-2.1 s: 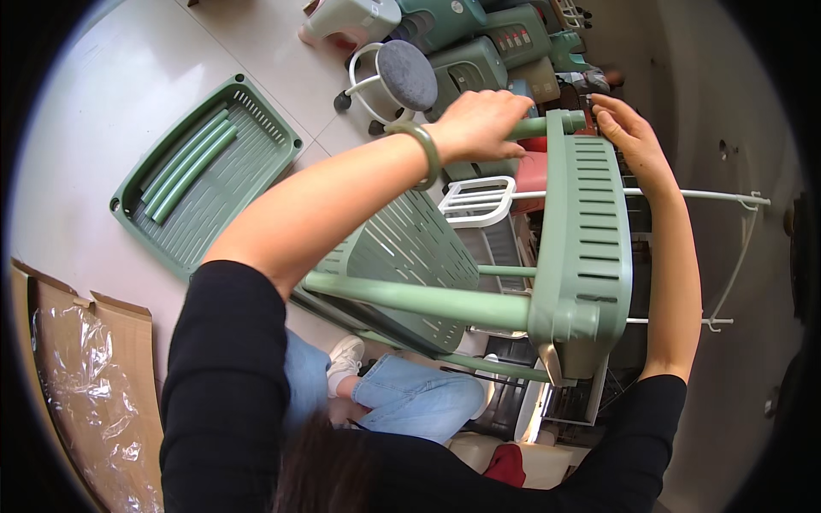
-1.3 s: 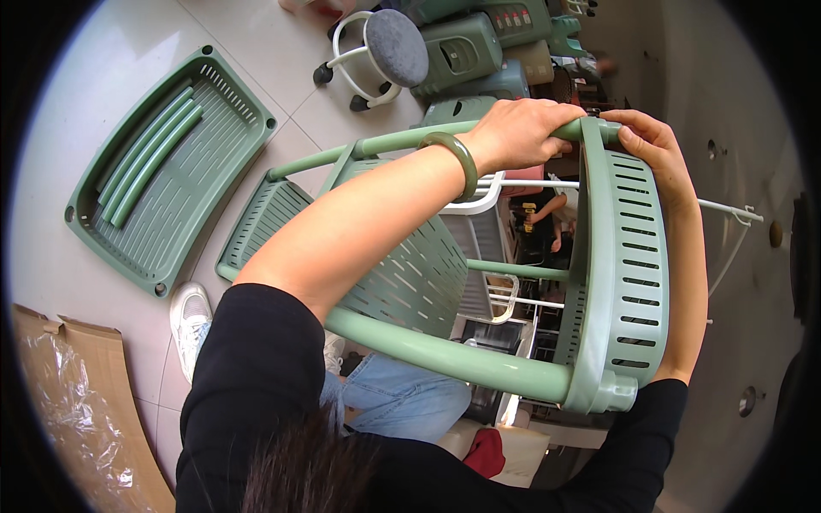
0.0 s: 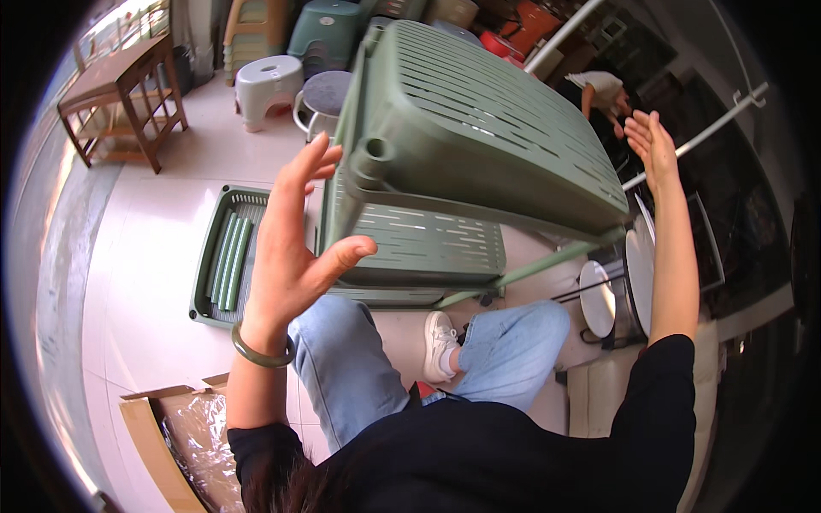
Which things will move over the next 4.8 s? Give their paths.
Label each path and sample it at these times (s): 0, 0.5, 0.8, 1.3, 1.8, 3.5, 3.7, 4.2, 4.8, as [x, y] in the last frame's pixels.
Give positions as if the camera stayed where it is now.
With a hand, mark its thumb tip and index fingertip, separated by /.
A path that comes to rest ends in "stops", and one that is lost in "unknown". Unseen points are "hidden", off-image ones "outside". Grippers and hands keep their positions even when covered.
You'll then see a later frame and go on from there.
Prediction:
green slotted plastic shelf rack: [488, 135] [488, 135] [488, 135] [473, 119] [512, 110] [457, 107] stops
small green plastic cap: hidden hidden hidden hidden hidden [558, 367] [558, 367] [552, 363] [505, 317]
left hand: [367, 243]/[317, 148] [245, 206]/[240, 157] [575, 50]/[581, 38] [553, 97]/[541, 94] [571, 115]/[564, 110] [609, 248]/[599, 232] [503, 326]/[485, 331] [399, 304]/[391, 311] [405, 317]/[403, 320]
right hand: [654, 111]/[632, 114] [572, 238]/[549, 233] [551, 196]/[548, 181] [531, 127]/[550, 111] [541, 124]/[543, 115] [502, 377]/[506, 374] [530, 377]/[541, 371] [539, 369]/[543, 365] [486, 360]/[493, 349]

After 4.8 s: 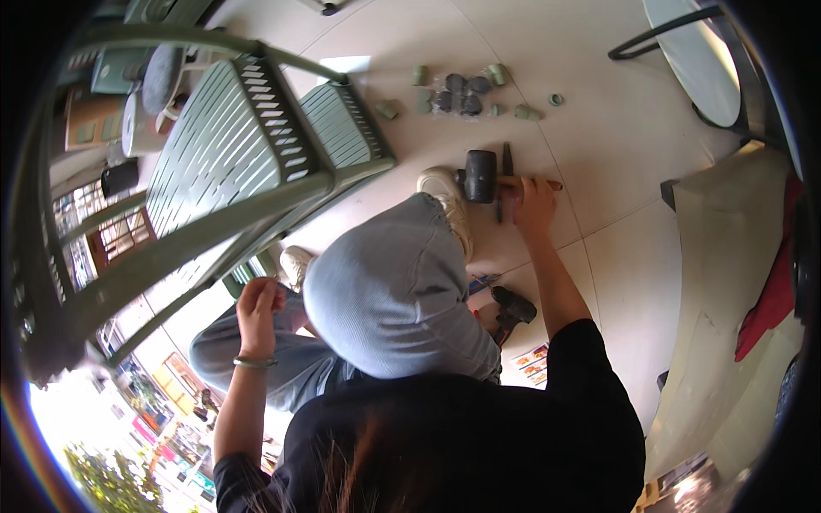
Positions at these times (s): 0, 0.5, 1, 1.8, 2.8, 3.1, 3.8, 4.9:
green plastic tube: hidden hidden [209, 294] [253, 222] hidden hidden hidden hidden
green plastic tube: hidden hidden [206, 297] [254, 226] hidden hidden hidden hidden
left hand: [268, 284]/[274, 282] [257, 335]/[261, 330] [211, 325]/[209, 325] [269, 245]/[259, 246] unknown
right hand: [522, 192]/[527, 173] [512, 189]/[527, 174] [483, 197]/[498, 183] [471, 218]/[492, 215] unknown

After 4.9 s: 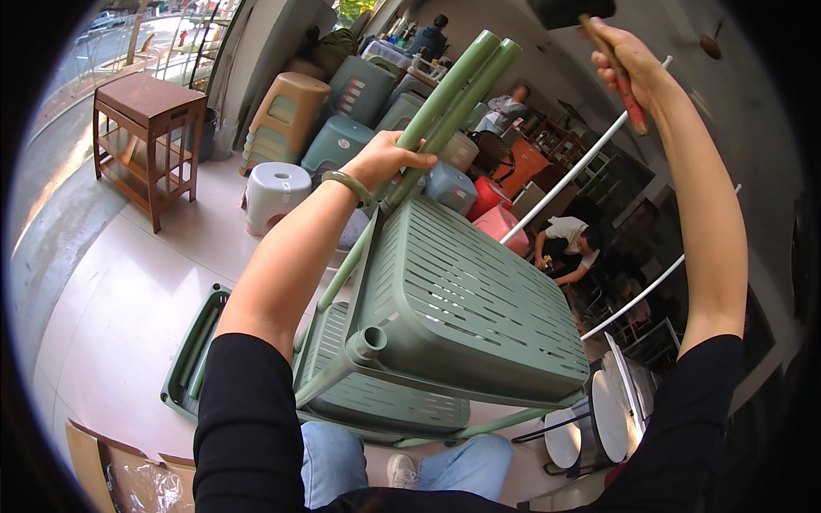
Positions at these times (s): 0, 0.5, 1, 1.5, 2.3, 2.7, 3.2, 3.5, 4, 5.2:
black rubber mallet with wooden handle: [586, 26] [559, 41] [583, 25] [646, 69] [675, 257] [672, 317] [665, 280] [669, 139] [633, 34] hidden
green plastic tube: [452, 126] [451, 129] [456, 123] [466, 117] stops
green plastic tube: [436, 106] [436, 117] [441, 109] [414, 137] [329, 198] [412, 204] [455, 220] [483, 172] [472, 165] [417, 276]
left hand: [436, 162]/[427, 155] [433, 166]/[424, 162] [431, 168]/[426, 162] [403, 192]/[402, 186] [299, 143]/[330, 154] [427, 255]/[444, 225] [477, 262]/[451, 263] [475, 274]/[445, 268] [458, 277]/[426, 275] [472, 111]/[455, 117]
right hand: [588, 19]/[581, 36] [564, 30]/[574, 54] [576, 19]/[576, 35] [639, 70]/[624, 76] [682, 269]/[648, 274] [699, 342]/[671, 345] [711, 326]/[671, 309] [719, 164]/[694, 189] [714, 22]/[719, 79] [585, 26]/[603, 65]

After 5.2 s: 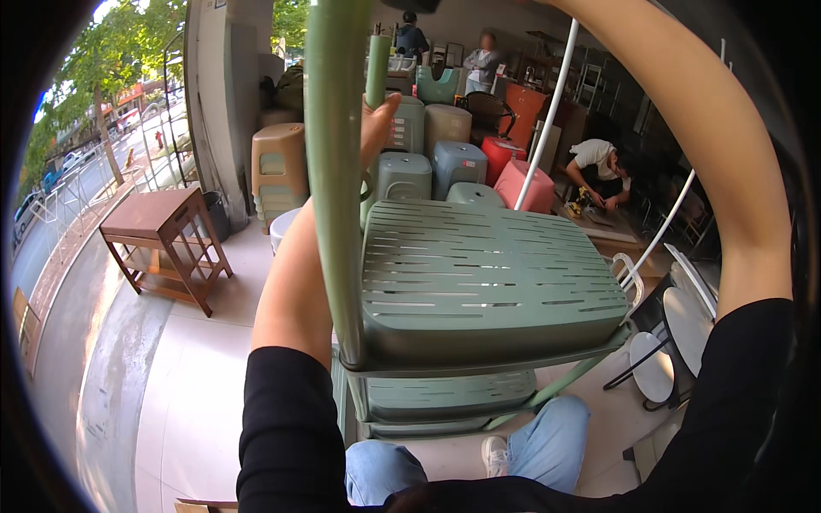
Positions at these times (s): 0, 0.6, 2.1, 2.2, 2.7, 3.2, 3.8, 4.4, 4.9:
black rubber mallet with wooden handle: hidden outside hidden [566, 95] [610, 220] [612, 200] [528, 275] stops
green plastic tube: [287, 407] [287, 407] [287, 407] [287, 407] [288, 400] [294, 399] [277, 439] [698, 274] [601, 187]
green plastic tube: [274, 403] [274, 403] [274, 403] [274, 403] [274, 403] [283, 395] [292, 419] [608, 244] [565, 105]
left hand: [403, 99]/[392, 112] [398, 104]/[386, 117] [263, 224]/[298, 194] [240, 283]/[258, 264] [308, 424]/[289, 414] [291, 428]/[286, 424] [382, 470]/[365, 446] [598, 334]/[580, 307] [623, 158]/[613, 157]
right hand: outside outside [566, 25]/[573, 55] [572, 122]/[579, 121] [599, 237]/[598, 227] [640, 249]/[635, 236] [539, 433]/[541, 392] [695, 269]/[688, 247] [585, 167]/[578, 162]

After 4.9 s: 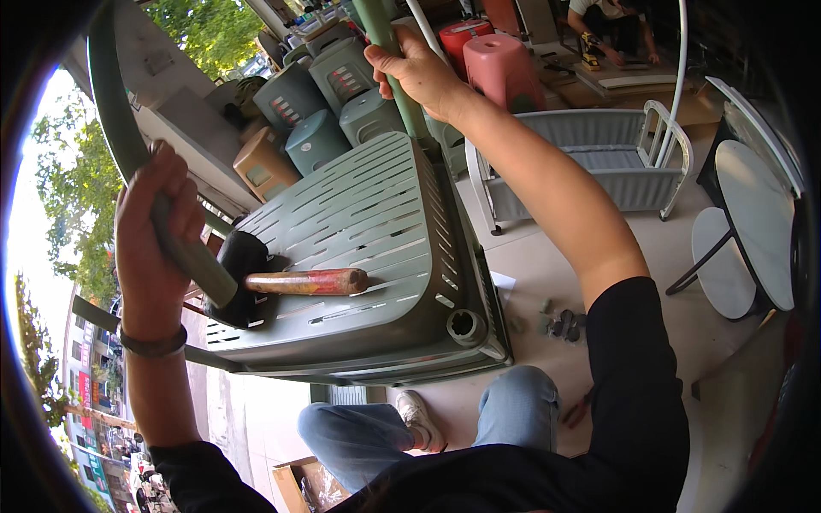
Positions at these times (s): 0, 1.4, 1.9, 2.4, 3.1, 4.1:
black rubber mallet with wooden handle: [272, 282] [272, 282] [272, 282] [272, 282] [285, 208] [699, 302]
green plastic tube: [391, 62] [384, 63] [384, 62] [369, 53] [370, 60] [370, 60]
green plastic tube: [139, 167] [306, 37] [295, 39] [298, 53] [71, 300] [304, 409]
left hand: [165, 154]/[177, 150] outside outside outside/[321, 9] unknown
right hand: [364, 52]/[367, 47] [349, 72]/[357, 74] [355, 94]/[356, 91] [385, 108]/[418, 70] [332, 230]/[327, 191] [663, 298]/[661, 297]

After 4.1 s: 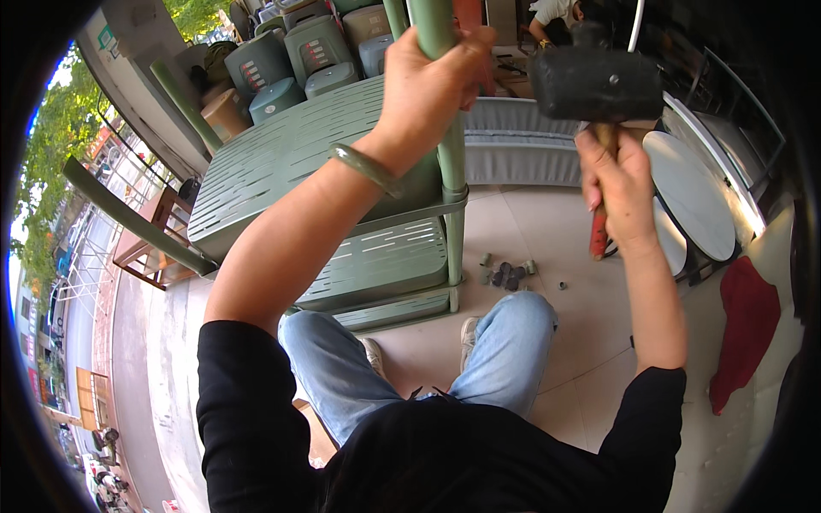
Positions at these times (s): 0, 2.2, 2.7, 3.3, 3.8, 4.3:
black rubber mallet with wooden handle: [600, 122] hidden outside outside hidden hidden
green plastic tube: [443, 77] [417, 62] stops
left hand: [491, 32]/[480, 53] [509, 75]/[491, 86] outside outside/[437, 10] [441, 1]/[441, 7] [444, 3]/[440, 14]

